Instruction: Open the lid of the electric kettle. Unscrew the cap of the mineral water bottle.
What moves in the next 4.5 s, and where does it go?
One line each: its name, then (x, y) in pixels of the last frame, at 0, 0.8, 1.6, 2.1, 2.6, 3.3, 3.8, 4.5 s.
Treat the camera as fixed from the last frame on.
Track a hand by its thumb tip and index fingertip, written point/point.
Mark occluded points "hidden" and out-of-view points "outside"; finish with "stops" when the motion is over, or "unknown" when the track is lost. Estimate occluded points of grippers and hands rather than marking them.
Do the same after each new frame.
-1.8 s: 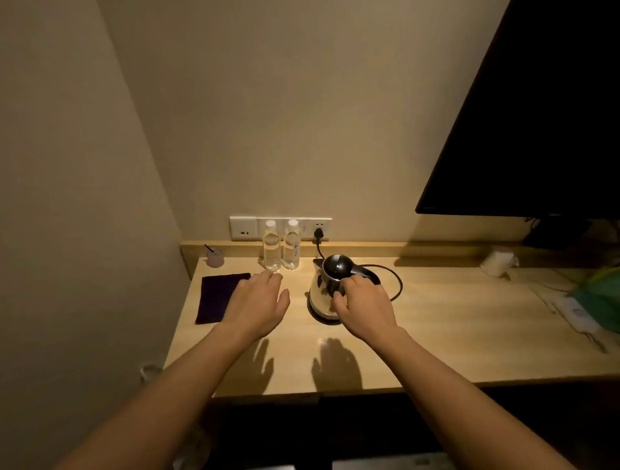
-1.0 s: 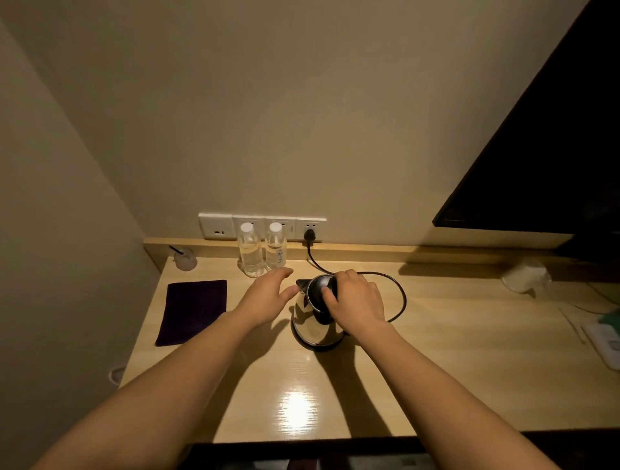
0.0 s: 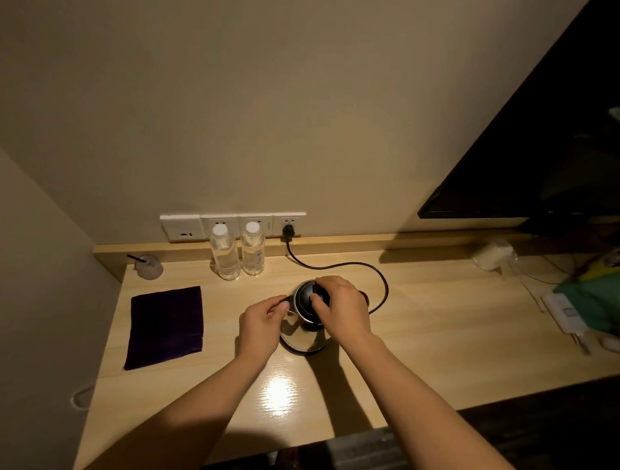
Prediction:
black hinged kettle lid: (312, 298) (349, 287) (358, 288) stops
clear plastic water bottle: (225, 254) (225, 254) (228, 255) (229, 261) (227, 299) (224, 311) (228, 299) (237, 312)
white bottle cap: (220, 230) (220, 230) (220, 229) (220, 248) (220, 273) (214, 284) (204, 272) (181, 308)
left hand: (285, 303)/(290, 297) (281, 307)/(288, 297) (224, 228)/(213, 217) (220, 245)/(220, 241) (220, 276)/(231, 261) (207, 283)/(226, 271) (212, 271)/(204, 266) (183, 317)/(181, 302)
right hand: (314, 292)/(318, 275) (356, 265)/(347, 261) (281, 269)/(282, 240) (231, 267)/(241, 237) (210, 300)/(212, 264) (201, 314)/(207, 275) (190, 309)/(205, 275) (201, 316)/(219, 281)

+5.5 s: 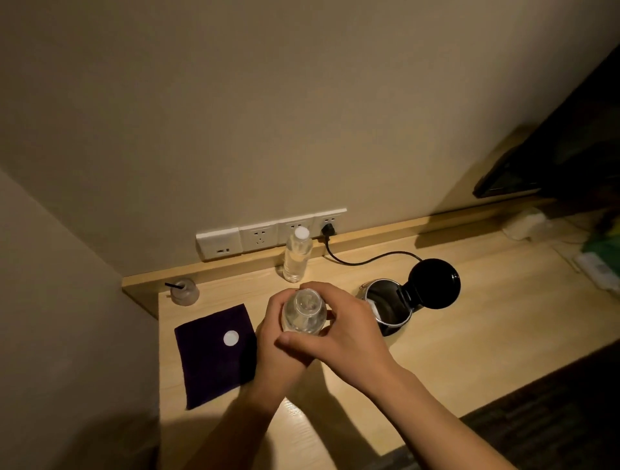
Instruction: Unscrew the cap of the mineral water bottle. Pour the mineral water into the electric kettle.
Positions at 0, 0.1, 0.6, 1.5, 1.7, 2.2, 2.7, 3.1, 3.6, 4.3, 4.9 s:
clear plastic water bottle: (304, 315) (315, 312) (356, 318) (332, 321) (338, 322) (334, 322) (338, 324) (340, 324) (330, 322) stops
left hand: (326, 318)/(310, 297) (336, 320)/(322, 297) (374, 341)/(373, 304) (348, 340)/(339, 323) (364, 351)/(341, 324) (363, 346)/(342, 323) (374, 345)/(344, 327) (383, 344)/(344, 326) (363, 337)/(340, 325) (352, 336)/(335, 327) (356, 336)/(339, 327)
right hand: (279, 338)/(298, 284) (289, 336)/(310, 283) (403, 360)/(427, 336) (366, 361)/(397, 336) stops

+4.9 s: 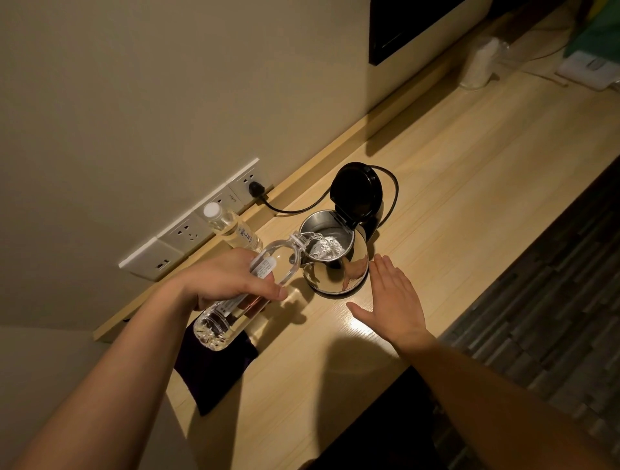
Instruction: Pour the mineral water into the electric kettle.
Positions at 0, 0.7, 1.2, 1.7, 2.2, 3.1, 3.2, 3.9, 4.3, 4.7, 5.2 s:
clear plastic water bottle: (249, 293) (249, 292) (249, 294) (249, 294) (248, 291) (249, 288) (249, 288) (247, 285) (244, 283) (241, 282) (241, 279)
left hand: (284, 292)/(274, 289) (286, 290)/(273, 288) (287, 291)/(272, 290) (287, 293)/(269, 295) (286, 291)/(266, 292) (290, 285)/(255, 293) (291, 285)/(255, 293) (289, 285)/(249, 290) (286, 281)/(248, 288) (287, 282)/(244, 288) (288, 280)/(255, 289)

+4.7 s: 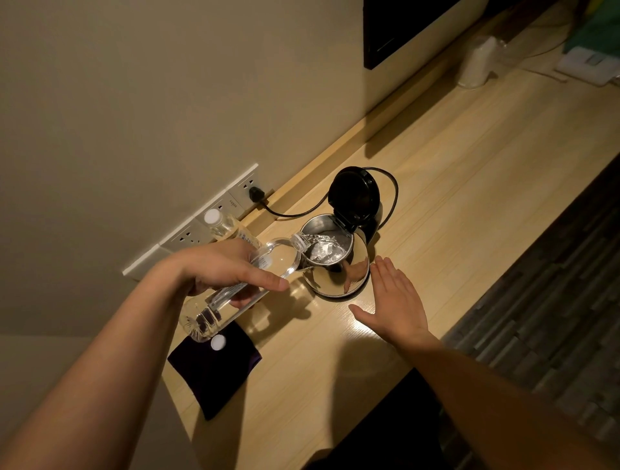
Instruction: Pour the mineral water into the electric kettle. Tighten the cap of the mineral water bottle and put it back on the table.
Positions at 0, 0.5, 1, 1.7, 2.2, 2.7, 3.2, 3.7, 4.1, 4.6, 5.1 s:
clear plastic water bottle: (242, 288) (241, 285) (241, 277) (247, 254) (269, 238) (271, 247) (261, 310) (227, 341) (235, 348) (225, 339) (195, 339)
white bottle cap: (218, 342) (218, 342) (218, 342) (218, 342) (218, 342) (218, 342) (217, 342) (217, 343) (216, 343) (159, 324) (118, 309)
left hand: (286, 287)/(246, 293) (287, 285)/(256, 294) (284, 284)/(261, 286) (297, 275)/(256, 270) (301, 267)/(264, 244) (311, 267)/(276, 258) (241, 266)/(283, 280) (151, 325)/(215, 317) (227, 341)/(211, 340) (174, 327)/(160, 316) (124, 308)/(130, 300)
right hand: (350, 301)/(375, 262) (351, 301)/(374, 261) (351, 302)/(375, 261) (351, 301)/(375, 260) (352, 300)/(375, 260) (354, 299)/(375, 260) (301, 286)/(303, 260) (204, 316)/(214, 289) (209, 336)/(218, 306) (195, 341)/(205, 301) (167, 349)/(175, 304)

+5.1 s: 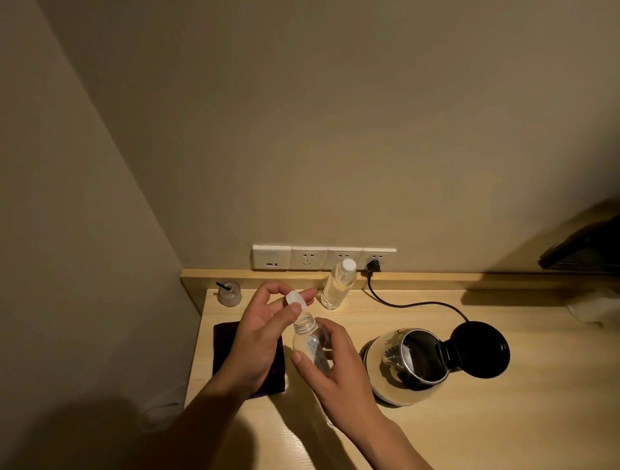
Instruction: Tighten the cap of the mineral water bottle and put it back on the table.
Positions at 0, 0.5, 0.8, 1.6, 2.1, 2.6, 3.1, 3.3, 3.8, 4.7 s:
clear plastic water bottle: (315, 360) (318, 356) (320, 356) (323, 368) (318, 378) (324, 320) (312, 287) (307, 288) stops
white bottle cap: (295, 300) (313, 309) (316, 307) (326, 294) (327, 299) (341, 259) (332, 242) (322, 249) (308, 269) (312, 268)
left hand: (301, 304)/(296, 295) (312, 315)/(306, 301) (314, 310)/(320, 290) (328, 289)/(335, 279) (329, 294)/(331, 294) (316, 297)/(318, 270) (322, 297)/(321, 257) (319, 296)/(314, 261) (311, 302)/(310, 268) (311, 304)/(302, 265)
right hand: (295, 352)/(311, 320) (301, 346)/(319, 309) (303, 341)/(320, 307) (313, 327)/(312, 311) (309, 324)/(302, 318) (332, 285)/(326, 264) (321, 249)/(323, 227) (313, 254)/(314, 240) (308, 276)/(300, 261) (315, 275)/(315, 249)

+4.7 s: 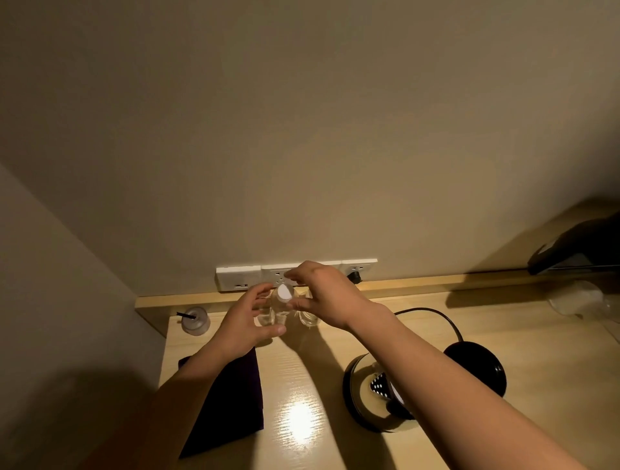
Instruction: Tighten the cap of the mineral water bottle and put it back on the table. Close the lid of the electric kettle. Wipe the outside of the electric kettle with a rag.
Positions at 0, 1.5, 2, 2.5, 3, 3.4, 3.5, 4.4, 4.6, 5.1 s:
black hinged kettle lid: (478, 367) (415, 383) stops
purple cloth rag: (224, 399) (224, 399) (224, 399) (224, 399) (223, 394) (226, 392) (222, 394) (340, 351) (366, 319) (390, 341)
left hand: (286, 331)/(274, 285) (403, 379)/(397, 358) (396, 378)/(391, 356) (287, 368)/(279, 365) (200, 384)/(178, 400) (204, 387)/(188, 391) (204, 387)/(188, 386) (332, 330)/(338, 316) (378, 310)/(377, 316) (395, 323)/(398, 352)
right hand: (288, 302)/(287, 270) (415, 418)/(404, 354) (418, 419)/(406, 354) (338, 380)/(334, 348) (255, 377)/(263, 385) (250, 377)/(251, 379) (248, 378)/(249, 380) (388, 336)/(392, 330) (420, 390)/(416, 354) (415, 416)/(415, 354)

